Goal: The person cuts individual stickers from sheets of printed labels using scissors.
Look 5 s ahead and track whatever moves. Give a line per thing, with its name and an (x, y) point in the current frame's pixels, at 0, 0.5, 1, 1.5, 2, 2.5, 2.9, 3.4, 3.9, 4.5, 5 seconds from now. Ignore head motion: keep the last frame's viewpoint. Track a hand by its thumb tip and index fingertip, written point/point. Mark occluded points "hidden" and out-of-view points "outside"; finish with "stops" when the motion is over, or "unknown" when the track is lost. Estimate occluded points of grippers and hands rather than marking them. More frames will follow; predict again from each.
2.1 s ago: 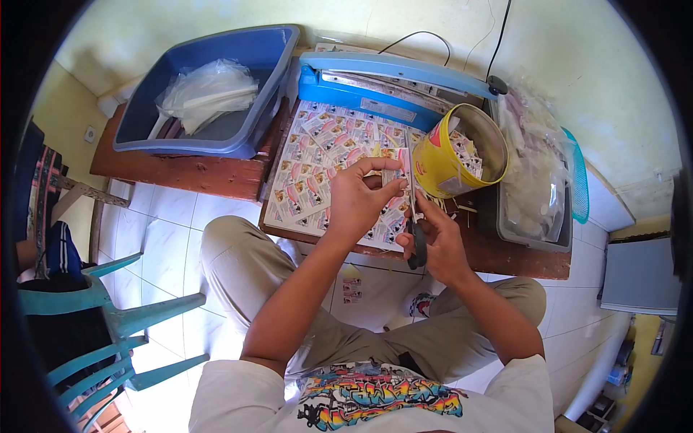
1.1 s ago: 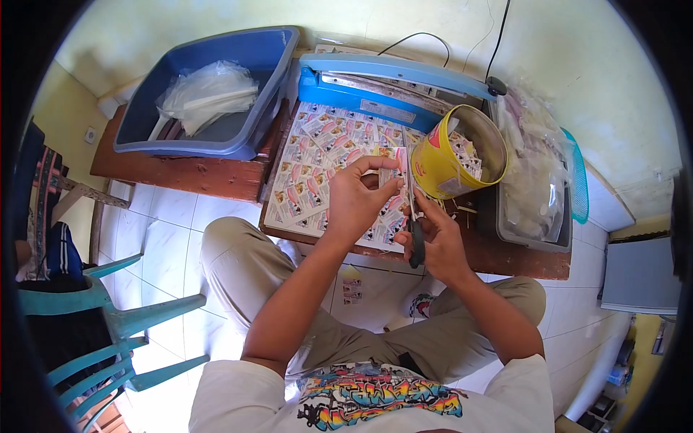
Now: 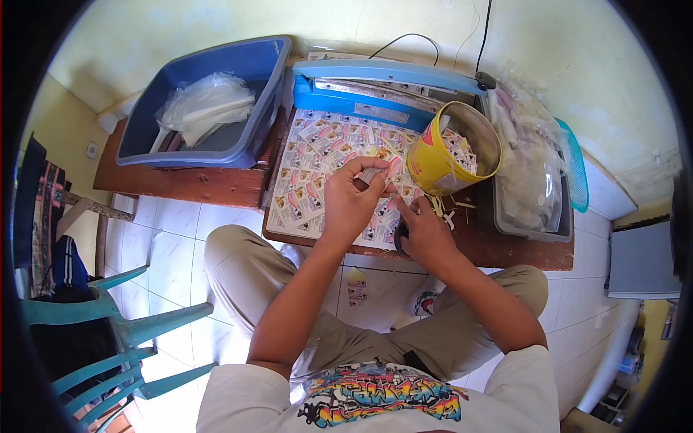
small stack of pink printed stickers: (383, 171) (385, 176) (395, 183) (392, 183) (378, 182) (382, 175) (370, 173) (371, 175) (373, 171) stops
left hand: (383, 175)/(384, 167) (377, 177)/(382, 168) (389, 184)/(393, 175) (393, 185)/(391, 176) (385, 181)/(382, 173) (389, 174)/(386, 165) (379, 170)/(373, 164) (384, 175)/(375, 165) (388, 173)/(378, 163) stops
right hand: (407, 239)/(399, 198) (402, 238)/(403, 198) (412, 183)/(417, 169) (410, 187)/(413, 175) (408, 228)/(411, 200) (404, 238)/(409, 194) (393, 245)/(404, 191) (393, 252)/(400, 194) (393, 251)/(401, 191) (391, 245)/(401, 187) (391, 243)/(400, 187)

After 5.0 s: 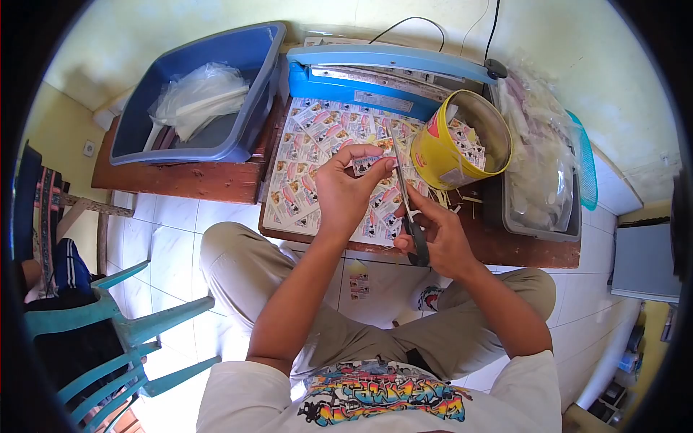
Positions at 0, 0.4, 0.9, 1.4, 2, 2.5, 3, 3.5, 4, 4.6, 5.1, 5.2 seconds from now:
small stack of pink printed stickers: (372, 163) (373, 163) (373, 162) (375, 165) (374, 164) (376, 167) (378, 168) (378, 169) (373, 169) (356, 157) (360, 146) (361, 145)
left hand: (390, 163)/(379, 153) (391, 163)/(380, 153) (390, 163)/(380, 153) (393, 166)/(382, 156) (391, 164)/(383, 155) (395, 167)/(385, 157) (395, 168)/(385, 159) (397, 170)/(386, 160) (392, 169)/(383, 158) (365, 164)/(364, 148) (369, 165)/(370, 153) (374, 165)/(375, 155)
right hand: (392, 246)/(403, 183) (391, 247)/(404, 182) (390, 246)/(402, 185) (389, 247)/(403, 183) (390, 247)/(403, 182) (391, 243)/(403, 182) (391, 242)/(404, 180) (391, 241)/(405, 181) (389, 242)/(403, 181) (389, 237)/(407, 184) (411, 239)/(405, 196) (411, 239)/(405, 196)

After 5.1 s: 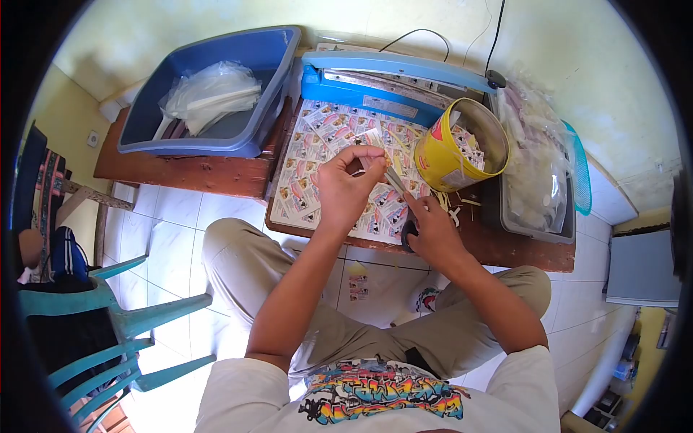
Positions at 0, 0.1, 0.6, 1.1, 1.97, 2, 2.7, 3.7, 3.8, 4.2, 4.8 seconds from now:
black-handled scissors: (405, 198) (406, 199) (407, 202) (406, 206) (415, 222) (415, 222) (415, 222) (410, 212) (407, 209) (407, 215) (423, 208)
small stack of pink printed stickers: (370, 144) (372, 143) (377, 143) (380, 146) (408, 175) (407, 175) (401, 178) (389, 166) (393, 167) (402, 169) (393, 155)
left hand: (379, 162)/(380, 151) (383, 161)/(385, 153) (387, 163)/(389, 155) (391, 165)/(390, 152) (413, 194)/(414, 177) (413, 194)/(414, 177) (403, 196)/(398, 183) (395, 182)/(390, 168) (399, 183)/(391, 169) (406, 185)/(398, 170) (400, 173)/(389, 159)
right hand: (413, 236)/(409, 195) (413, 236)/(409, 195) (415, 238)/(412, 196) (410, 240)/(414, 200) (419, 175)/(420, 161) (419, 174)/(420, 161) (411, 190)/(414, 163) (414, 240)/(417, 204) (411, 241)/(412, 205) (417, 236)/(412, 199) (410, 243)/(425, 191)

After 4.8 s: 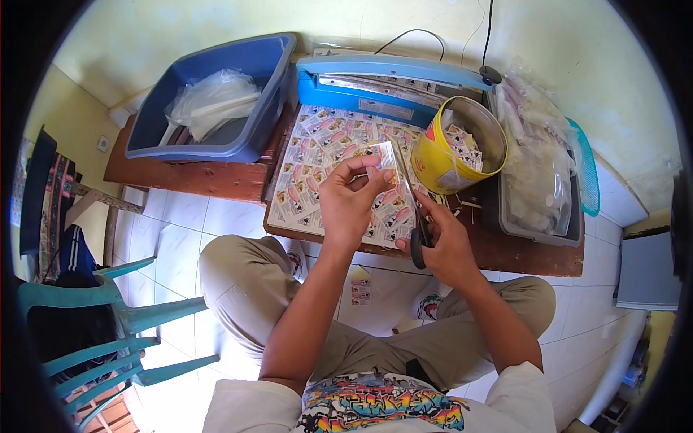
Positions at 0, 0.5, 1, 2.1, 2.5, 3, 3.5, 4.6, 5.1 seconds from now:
black-handled scissors: (415, 210) (415, 223) (416, 226) (416, 226) (417, 228) stops
small stack of pink printed stickers: (381, 157) (384, 157) (389, 160) (389, 161) (392, 163) (394, 166) (400, 172) stops
left hand: (388, 174)/(378, 161) (393, 173)/(382, 158) (399, 179)/(388, 163) (399, 180)/(389, 163) (402, 183)/(391, 164) (405, 184)/(394, 166) (410, 190)/(397, 171) stops
right hand: (401, 246)/(417, 193) (399, 259)/(412, 198) (400, 259)/(413, 200) (397, 260)/(413, 203) (396, 260)/(414, 202) (397, 255)/(415, 200) (402, 250)/(422, 196) stops

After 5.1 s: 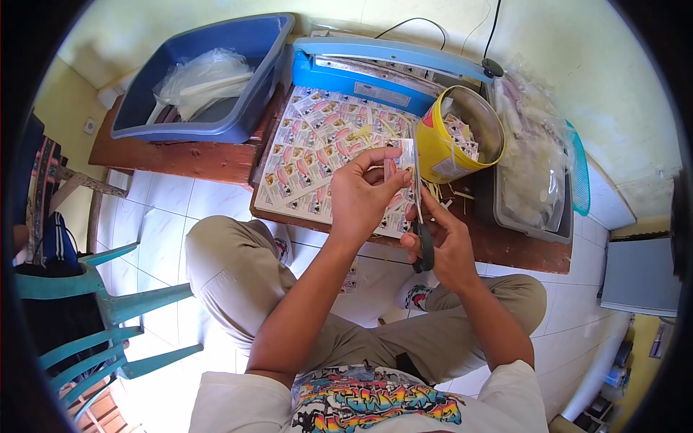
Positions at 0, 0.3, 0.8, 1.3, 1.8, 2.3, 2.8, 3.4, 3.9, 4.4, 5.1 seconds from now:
black-handled scissors: (419, 214) (419, 214) (416, 214) (413, 209) (397, 211) (391, 218) (396, 212) stops
small stack of pink printed stickers: (398, 155) (398, 154) (397, 154) (390, 151) (392, 156) (407, 154) (430, 146) (476, 126) (471, 130) (471, 134) hidden
right hand: (399, 240)/(417, 185) (397, 239)/(418, 184) (394, 239)/(416, 185) (390, 228)/(414, 181) (400, 229)/(398, 186) (395, 230)/(399, 190) (457, 180)/(459, 158) (496, 127)/(494, 113) (487, 136)/(488, 121) (487, 139)/(500, 122) (471, 142)/(481, 120)

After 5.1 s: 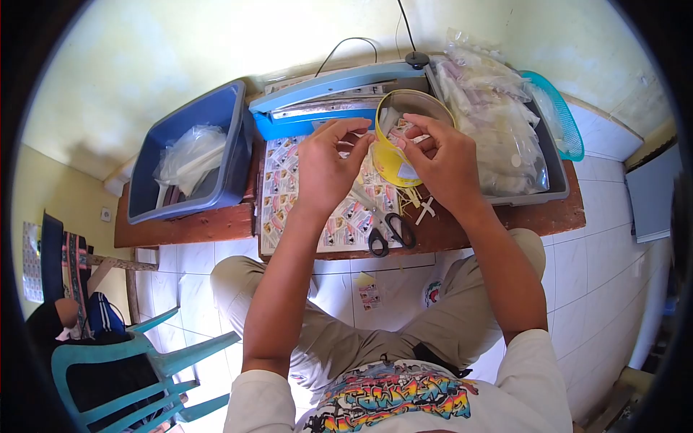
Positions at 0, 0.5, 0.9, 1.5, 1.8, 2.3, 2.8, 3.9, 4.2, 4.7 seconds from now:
sheet of pink printed labels: hidden hidden hidden (313, 201) (311, 202) (319, 199) (322, 197) (329, 186) (328, 184) (319, 178)
left hand: (370, 138)/(367, 124) (309, 185)/(303, 172) (310, 205)/(294, 179) (308, 221)/(291, 186) (306, 220)/(291, 185) (316, 221)/(312, 187) (321, 225)/(310, 189) (329, 210)/(317, 186) (330, 208)/(317, 185) (326, 205)/(312, 182)
right hand: (404, 144)/(409, 119) (339, 184)/(337, 157) (328, 200)/(326, 177) (327, 205)/(324, 185) (325, 207)/(323, 185) (332, 201)/(333, 183) (342, 190)/(342, 183) (380, 244)/(376, 209) (381, 242)/(374, 207) (386, 250)/(386, 206)

